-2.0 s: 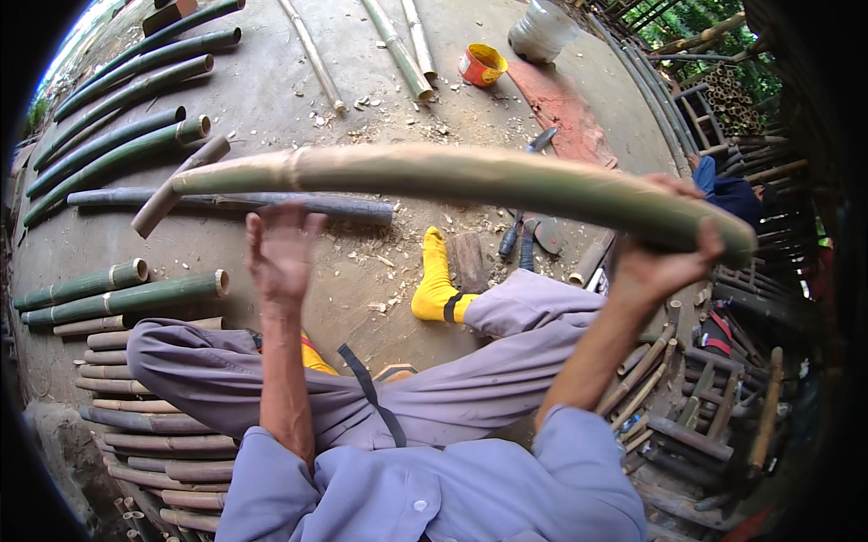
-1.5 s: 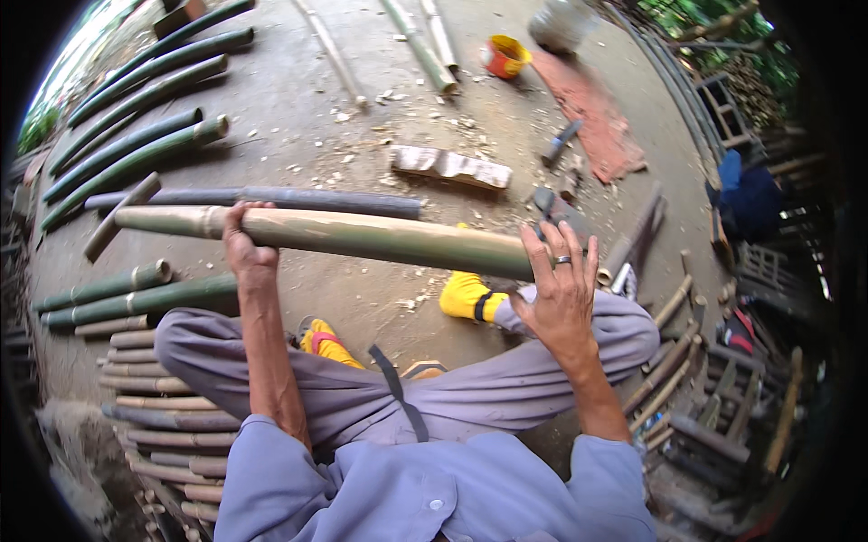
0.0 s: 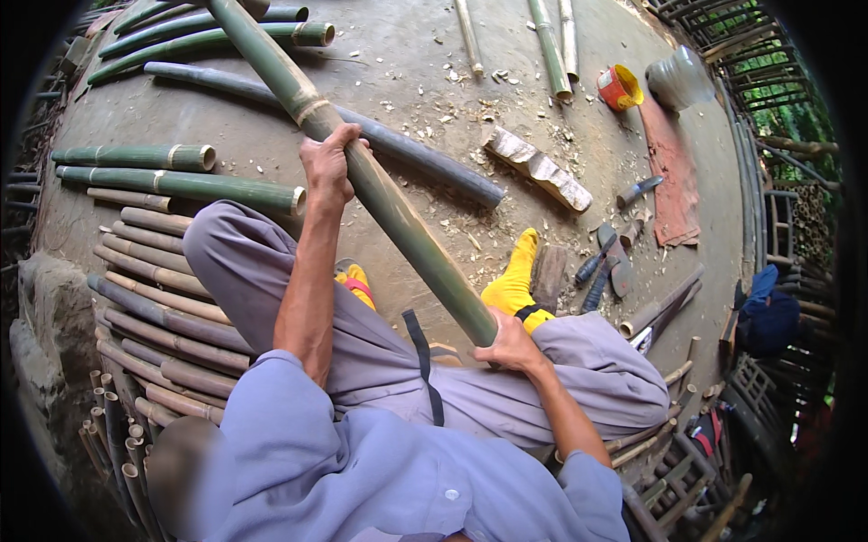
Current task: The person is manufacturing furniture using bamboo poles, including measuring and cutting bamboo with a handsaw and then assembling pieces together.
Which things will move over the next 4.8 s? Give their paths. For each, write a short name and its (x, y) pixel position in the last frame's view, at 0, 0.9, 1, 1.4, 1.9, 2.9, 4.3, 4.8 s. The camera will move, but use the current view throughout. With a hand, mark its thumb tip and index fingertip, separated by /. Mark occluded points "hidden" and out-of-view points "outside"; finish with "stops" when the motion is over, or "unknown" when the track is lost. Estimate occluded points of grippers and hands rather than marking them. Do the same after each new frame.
long half-shaved green bamboo pole: (366, 179) (365, 171) (368, 168) (364, 169) (367, 165) (406, 153) (735, 276) (730, 234)
short brown bamboo piece with hole: (241, 7) (203, 20) (208, 20) (200, 34) (208, 23) (206, 56) (616, 240) (604, 205)
left hand: (356, 125)/(351, 127) (358, 136)/(353, 132) (361, 135)/(358, 134) (358, 136)/(358, 139) (363, 137)/(364, 138) (403, 139)/(407, 126) (515, 297)/(513, 289) (532, 239)/(529, 220)
right hand: (474, 350)/(479, 320) (491, 341)/(504, 311) (492, 339)/(508, 312) (500, 318)/(517, 301) (498, 322)/(516, 305) (592, 295)/(613, 273) (813, 297)/(822, 275) (803, 269)/(810, 221)

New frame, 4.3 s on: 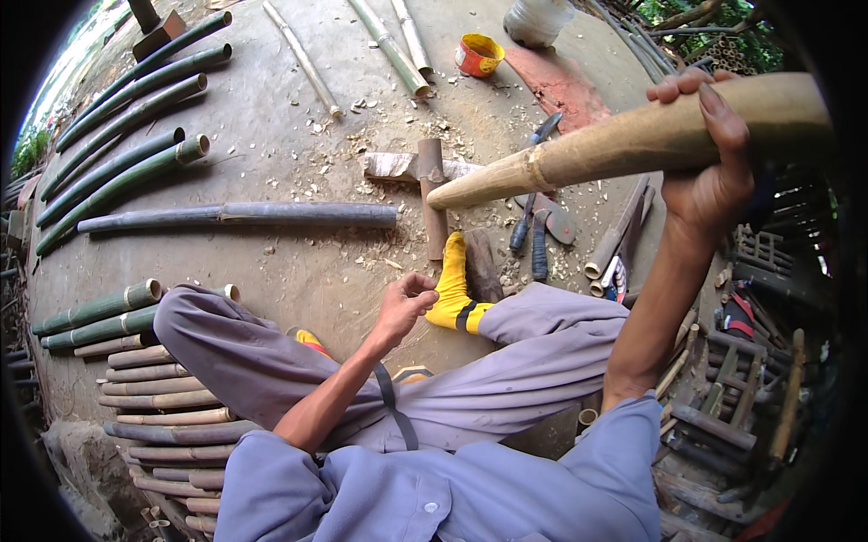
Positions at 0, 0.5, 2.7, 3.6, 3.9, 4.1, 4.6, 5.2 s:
long half-shaved green bamboo pole: (597, 149) (570, 112) (561, 75) (293, 235) (290, 239) (298, 240) (294, 244) (300, 247)
short brown bamboo piece with hole: (433, 198) (420, 180) (244, 149) (128, 162) (143, 149) (143, 151) (140, 164) (141, 156)
left hand: (436, 294)/(434, 288) (428, 235)/(423, 219) (424, 118)/(429, 74) (221, 214)/(227, 197) (235, 212)/(242, 196) (234, 210)/(243, 195) (229, 206)/(237, 188) (211, 206)/(221, 190)
right hand: (707, 98)/(710, 71) (672, 80)/(660, 33) unknown

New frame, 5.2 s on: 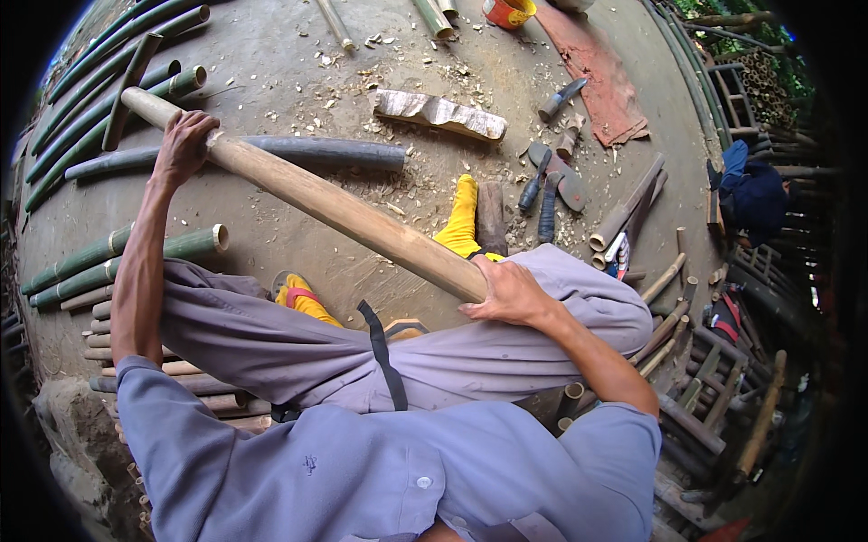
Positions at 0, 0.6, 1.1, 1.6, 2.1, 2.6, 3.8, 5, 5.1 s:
long half-shaved green bamboo pole: (298, 187) (297, 183) (442, 26) (627, 79) (624, 64) (599, 14) (608, 173) (405, 30) (374, 40)
short brown bamboo piece with hole: (129, 92) (124, 84) (173, 141) (407, 194) (423, 202) (407, 171) (430, 150) stops
left hand: (202, 141)/(215, 123) (205, 133)/(215, 117) (350, 83)/(360, 31) (573, 73)/(572, 0) (361, 194)/(362, 168) (411, 195)/(387, 173) (407, 194)/(406, 176) (404, 98)/(383, 86) (376, 95)/(359, 92)
right hand: (463, 311)/(476, 273) (482, 313)/(482, 277) (727, 223)/(755, 206) (510, 114)/(523, 86) (561, 84)/(568, 56) (565, 1)/outside (627, 211)/(656, 162) (458, 155)/(469, 145) (465, 153)/(475, 146)

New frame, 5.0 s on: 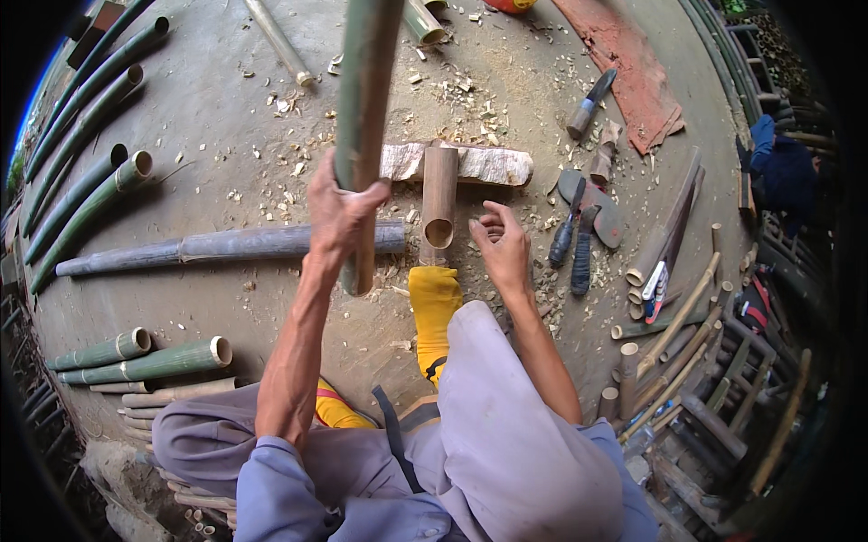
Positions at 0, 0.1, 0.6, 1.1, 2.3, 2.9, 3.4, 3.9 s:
long half-shaved green bamboo pole: (364, 88) (324, 102) (261, 131) (244, 148) stops
short brown bamboo piece with hole: (438, 206) (438, 206) (441, 213) (435, 214) (444, 222) (436, 225) (432, 223) (441, 249)
pale notched wooden block: (458, 164) (458, 164) (458, 164) (458, 164) (459, 166) (450, 212) (444, 210) (449, 216)
left hand: (389, 184)/(357, 158) (352, 171)/(329, 162) (288, 150)/(287, 157) (346, 183)/(341, 147) (401, 167)/(414, 133) (399, 218)/(409, 190) (397, 216)/(409, 190) (399, 228)/(398, 197)
right hand: (474, 225)/(487, 205) (482, 216)/(494, 201) (443, 229)/(467, 208) (423, 263)/(449, 238) (433, 272)/(450, 241) (431, 275)/(448, 239) (427, 277)/(443, 239) (458, 286)/(472, 260)

